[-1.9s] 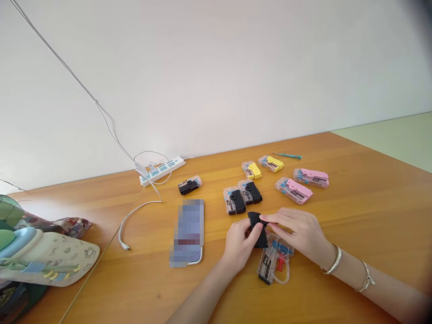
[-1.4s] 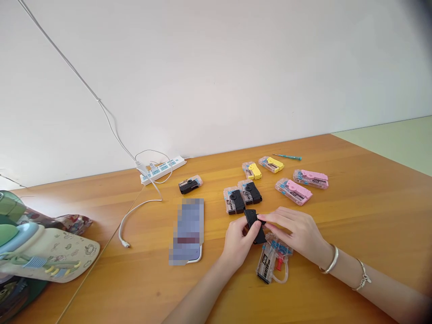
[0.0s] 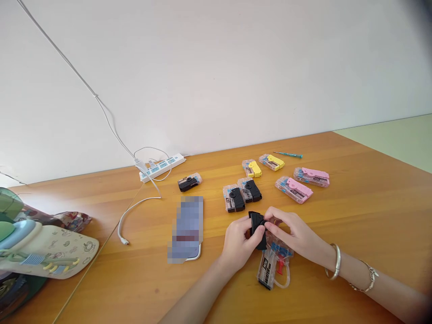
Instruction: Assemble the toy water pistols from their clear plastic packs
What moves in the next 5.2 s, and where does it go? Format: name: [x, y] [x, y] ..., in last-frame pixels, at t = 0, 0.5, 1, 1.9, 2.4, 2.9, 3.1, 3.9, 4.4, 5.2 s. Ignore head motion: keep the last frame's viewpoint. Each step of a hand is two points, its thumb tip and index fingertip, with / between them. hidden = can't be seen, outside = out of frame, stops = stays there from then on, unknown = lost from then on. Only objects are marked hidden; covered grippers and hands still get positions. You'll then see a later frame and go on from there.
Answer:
black toy pistol grip: [258, 229] [274, 206] [291, 204] [287, 211] [277, 213] [279, 227] [276, 230] [273, 234] [276, 239] [276, 240]
clear toy pistol body: [273, 265] [273, 265] [273, 262] [263, 240] [256, 231] [258, 235] [258, 236] [257, 237] [258, 240] [260, 245]
left hand: [262, 225]/[262, 239] [268, 232]/[266, 212] [282, 257]/[283, 239] [271, 232]/[268, 216] [257, 217]/[255, 209] [261, 220]/[256, 216] [259, 222]/[255, 219] [256, 218]/[254, 221] [260, 222]/[257, 224] [262, 225]/[259, 228]
right hand: [266, 223]/[268, 230] [282, 199]/[277, 199] [288, 188]/[283, 190] [278, 204]/[269, 196] [278, 200]/[263, 199] [264, 226]/[263, 222] [261, 233]/[264, 230] [259, 239]/[258, 231] [262, 246]/[249, 225] [264, 252]/[253, 234]

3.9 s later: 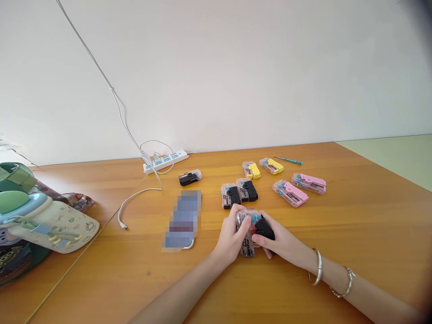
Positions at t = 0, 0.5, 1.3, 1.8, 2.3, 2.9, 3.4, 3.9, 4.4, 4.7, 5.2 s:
black toy pistol grip: [264, 229] [266, 234] [264, 235] [266, 232] [276, 221] [274, 230] [263, 218] [273, 219] [276, 207] [270, 195] [273, 191]
clear toy pistol body: [248, 231] [248, 234] [250, 239] [250, 236] [259, 217] [260, 223] [251, 213] [261, 212] [266, 201] [262, 190] [261, 189]
black toy pistol grip: [251, 190] [251, 190] [251, 190] [251, 190] [251, 190] [251, 190] [251, 190] [251, 190] [251, 190] [251, 190] [255, 201]
clear toy pistol body: [242, 190] [242, 190] [242, 190] [242, 190] [242, 190] [242, 190] [242, 190] [242, 190] [242, 190] [242, 190] [245, 200]
left hand: [250, 214]/[247, 217] [252, 218]/[250, 220] [254, 221]/[252, 225] [252, 218]/[252, 221] [261, 229]/[259, 230] [271, 244]/[262, 230] [260, 231]/[254, 219] [254, 221]/[257, 216] [255, 231]/[265, 231] [254, 234]/[264, 227] [253, 230]/[265, 230]
right hand: [250, 234]/[250, 227] [252, 240]/[243, 221] [253, 246]/[245, 231] [252, 240]/[248, 226] [261, 213]/[262, 215] [266, 210]/[258, 209] [264, 213]/[264, 193] [262, 227]/[253, 199] [271, 210]/[262, 201] [274, 202]/[261, 194] [263, 212]/[258, 211]

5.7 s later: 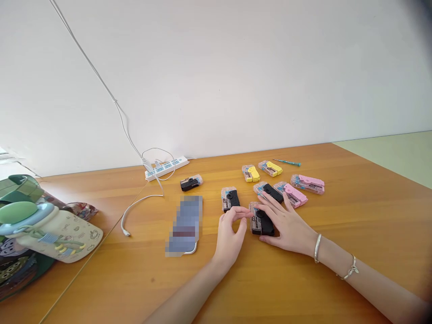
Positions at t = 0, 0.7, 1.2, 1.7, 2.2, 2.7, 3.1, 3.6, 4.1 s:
black toy pistol grip: [266, 222] [264, 234] [268, 217] [267, 220] [269, 213] [270, 211] [274, 214] [267, 225] [271, 213]
clear toy pistol body: [256, 219] [250, 229] [252, 230] [254, 232] [256, 227] [259, 228] [259, 231] [247, 230] [254, 237]
left hand: [244, 219]/[250, 215] [252, 220]/[249, 207] [255, 224]/[251, 210] [255, 223]/[253, 212] [257, 219]/[252, 207] [261, 224]/[256, 209] [260, 227]/[253, 212] [246, 211]/[252, 213] [260, 230]/[259, 222]
right hand: [261, 235]/[254, 207] [261, 250]/[251, 217] [273, 221]/[256, 205] [274, 219]/[258, 208] [275, 213]/[263, 198] [275, 211]/[263, 202] [275, 213]/[268, 209] [268, 226]/[259, 225] [271, 209]/[269, 213]

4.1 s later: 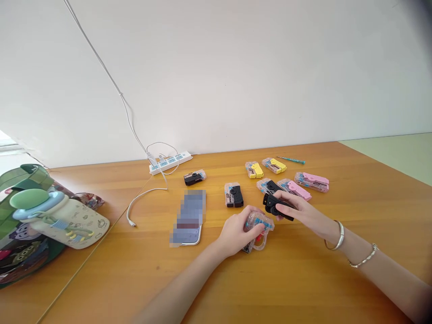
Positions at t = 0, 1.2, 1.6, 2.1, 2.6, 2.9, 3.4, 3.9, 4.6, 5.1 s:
black toy pistol grip: [277, 206] [268, 218] [268, 212] [264, 208] [266, 215] [262, 208] [260, 209] [258, 209] [253, 207] [253, 202]
left hand: [263, 224]/[262, 217] [257, 221]/[260, 222] [255, 224]/[258, 223] [257, 217]/[254, 224] unknown
right hand: [275, 204]/[273, 208] [261, 221]/[260, 208] [263, 215]/[260, 206] unknown

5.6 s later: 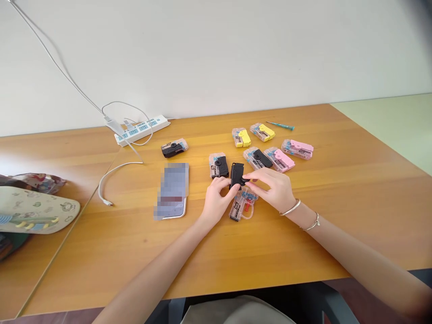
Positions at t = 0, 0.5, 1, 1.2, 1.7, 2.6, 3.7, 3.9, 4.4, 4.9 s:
black toy pistol grip: [237, 176] [236, 176] [239, 178] [239, 177] [242, 182] [239, 194] [236, 190] stops
left hand: [237, 184]/[238, 191] [238, 185]/[239, 191] [239, 189]/[236, 194] [239, 189]/[237, 192] [234, 184]/[245, 184] [239, 190]/[241, 201] [235, 186]/[241, 191] stops
right hand: [249, 182]/[244, 179] [245, 187]/[240, 184] [246, 185]/[250, 192] [246, 185]/[249, 191] [250, 181]/[248, 184] [248, 188]/[247, 189] [247, 178]/[244, 181] [248, 180]/[241, 177] stops

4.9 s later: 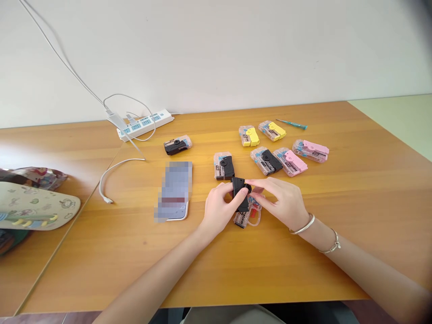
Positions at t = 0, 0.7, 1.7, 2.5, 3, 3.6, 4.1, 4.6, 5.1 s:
black toy pistol grip: [240, 193] [242, 198] [259, 185] [280, 174] [282, 173] [265, 181] [258, 193] [256, 197] [257, 198]
clear toy pistol body: [246, 212] [246, 212] [246, 212] [255, 202] [246, 190] [235, 186] [238, 188] [240, 190] [241, 191]
left hand: [245, 189]/[248, 192] [247, 193]/[249, 202] [255, 201]/[254, 187] [256, 211]/[260, 188] [255, 198]/[254, 182] [240, 183]/[239, 177] [239, 184]/[237, 182] [242, 187]/[239, 183] [244, 190]/[242, 186]
right hand: [252, 192]/[247, 183] [253, 194]/[254, 198] [269, 177]/[267, 179] [275, 173]/[268, 163] [273, 172]/[266, 161] [262, 179]/[254, 167] [245, 202]/[247, 183] [243, 209]/[246, 182] [244, 211]/[245, 184]

